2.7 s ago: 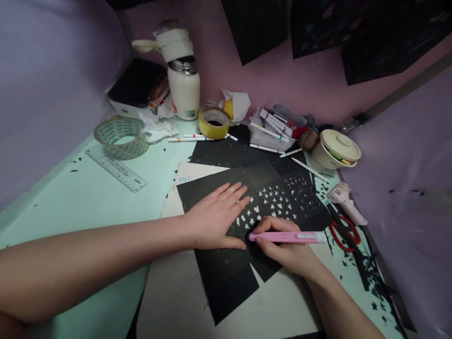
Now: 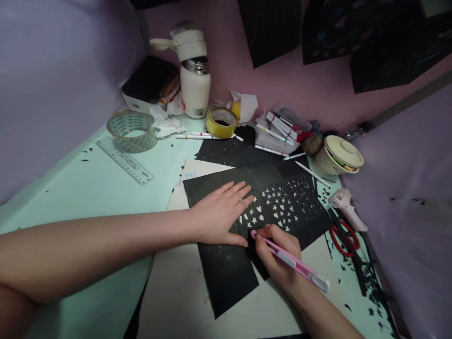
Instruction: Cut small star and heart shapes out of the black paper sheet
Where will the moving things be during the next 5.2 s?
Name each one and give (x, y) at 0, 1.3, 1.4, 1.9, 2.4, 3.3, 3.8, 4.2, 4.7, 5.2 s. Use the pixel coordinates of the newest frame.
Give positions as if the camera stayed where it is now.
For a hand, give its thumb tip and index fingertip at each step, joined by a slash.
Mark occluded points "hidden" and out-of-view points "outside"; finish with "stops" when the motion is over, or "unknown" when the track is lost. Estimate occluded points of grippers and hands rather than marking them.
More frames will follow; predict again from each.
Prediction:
pink craft knife: (290, 260) (289, 265) (290, 261) (291, 259) (291, 258) (292, 248) stops

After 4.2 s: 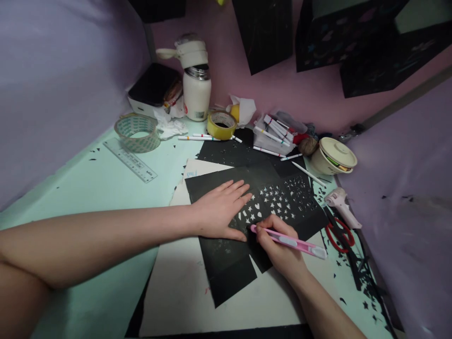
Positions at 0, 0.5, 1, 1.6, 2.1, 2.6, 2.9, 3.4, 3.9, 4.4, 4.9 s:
pink craft knife: (288, 241) (286, 242) (286, 241) (286, 240) (287, 247) (287, 246) (286, 246) (288, 249) (287, 248) (286, 252) (286, 252)
right hand: (258, 228)/(261, 237) (257, 229)/(260, 239) (257, 227)/(259, 237) (258, 228)/(261, 237) (256, 232)/(258, 240) (257, 236)/(254, 239) (256, 235)/(251, 237) (257, 235)/(251, 241) (257, 238)/(252, 238) stops

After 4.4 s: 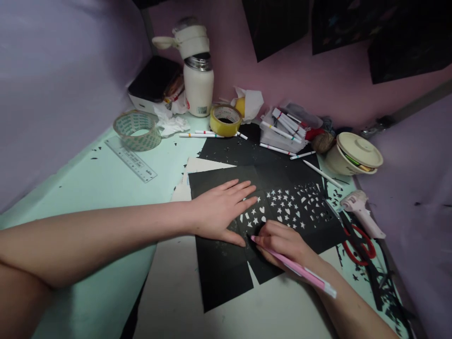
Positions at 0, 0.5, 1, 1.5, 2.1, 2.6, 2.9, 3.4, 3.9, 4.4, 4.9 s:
pink craft knife: (293, 266) (293, 265) (291, 265) (295, 266) (294, 267) (280, 289) (280, 294) (276, 302) (280, 304) (283, 303) (282, 299)
black paper sheet with star and heart cutouts: hidden hidden (252, 224) (254, 225) (253, 225) (241, 229) (241, 235) (238, 227) (238, 227) (239, 227) hidden
right hand: (259, 244)/(256, 251) (257, 245)/(254, 248) (259, 244)/(254, 248) (260, 244)/(255, 248) (260, 243)/(260, 252) (249, 255)/(251, 265) (248, 257)/(250, 268) (249, 257)/(250, 270) (252, 256)/(253, 272) (253, 255)/(253, 270) (253, 254)/(252, 265)

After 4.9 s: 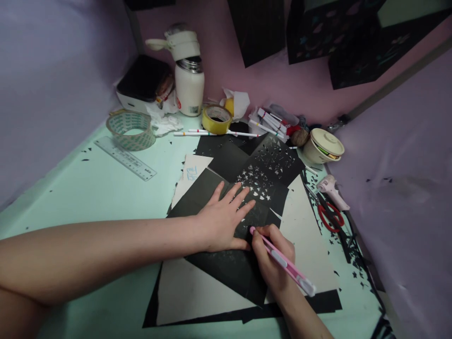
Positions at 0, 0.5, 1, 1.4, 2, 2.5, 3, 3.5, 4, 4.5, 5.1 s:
pink craft knife: (282, 261) (282, 263) (284, 259) (283, 257) (283, 259) (283, 258) (286, 259) (287, 264) (287, 265) (288, 266) (291, 261)
right hand: (255, 232)/(255, 242) (255, 234)/(257, 246) (256, 231)/(255, 242) (256, 231)/(255, 241) (256, 233)/(258, 245) (256, 232)/(259, 245) (257, 236)/(258, 245) (258, 234)/(260, 249) (257, 235)/(258, 247) (259, 235)/(261, 250) (260, 237)/(261, 246)

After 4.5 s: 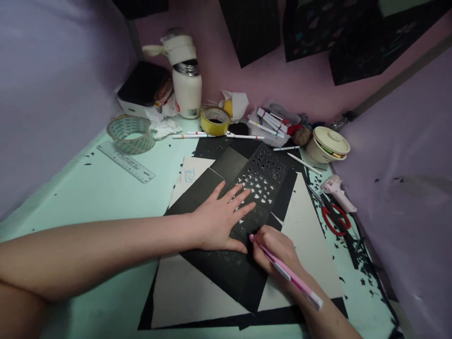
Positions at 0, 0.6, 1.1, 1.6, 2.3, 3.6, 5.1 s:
pink craft knife: (285, 271) (289, 267) (285, 265) (284, 259) stops
right hand: (256, 239)/(258, 254) (257, 240)/(257, 250) (259, 245)/(252, 241) (259, 241)/(249, 238) (258, 238)/(251, 239) (257, 239)/(250, 239) (257, 242)/(252, 243)

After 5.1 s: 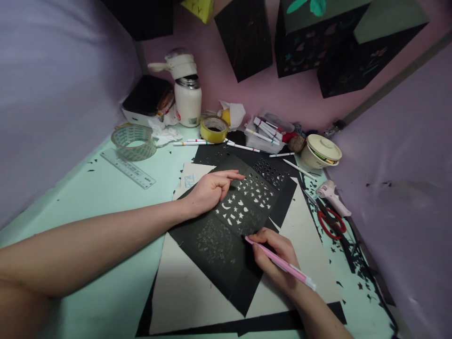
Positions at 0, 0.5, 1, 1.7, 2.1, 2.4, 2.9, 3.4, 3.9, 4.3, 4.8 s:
left hand: (222, 191)/(222, 201) (219, 194)/(220, 203) (220, 194)/(220, 205) (234, 206)/(235, 216) (239, 217)/(247, 214) stops

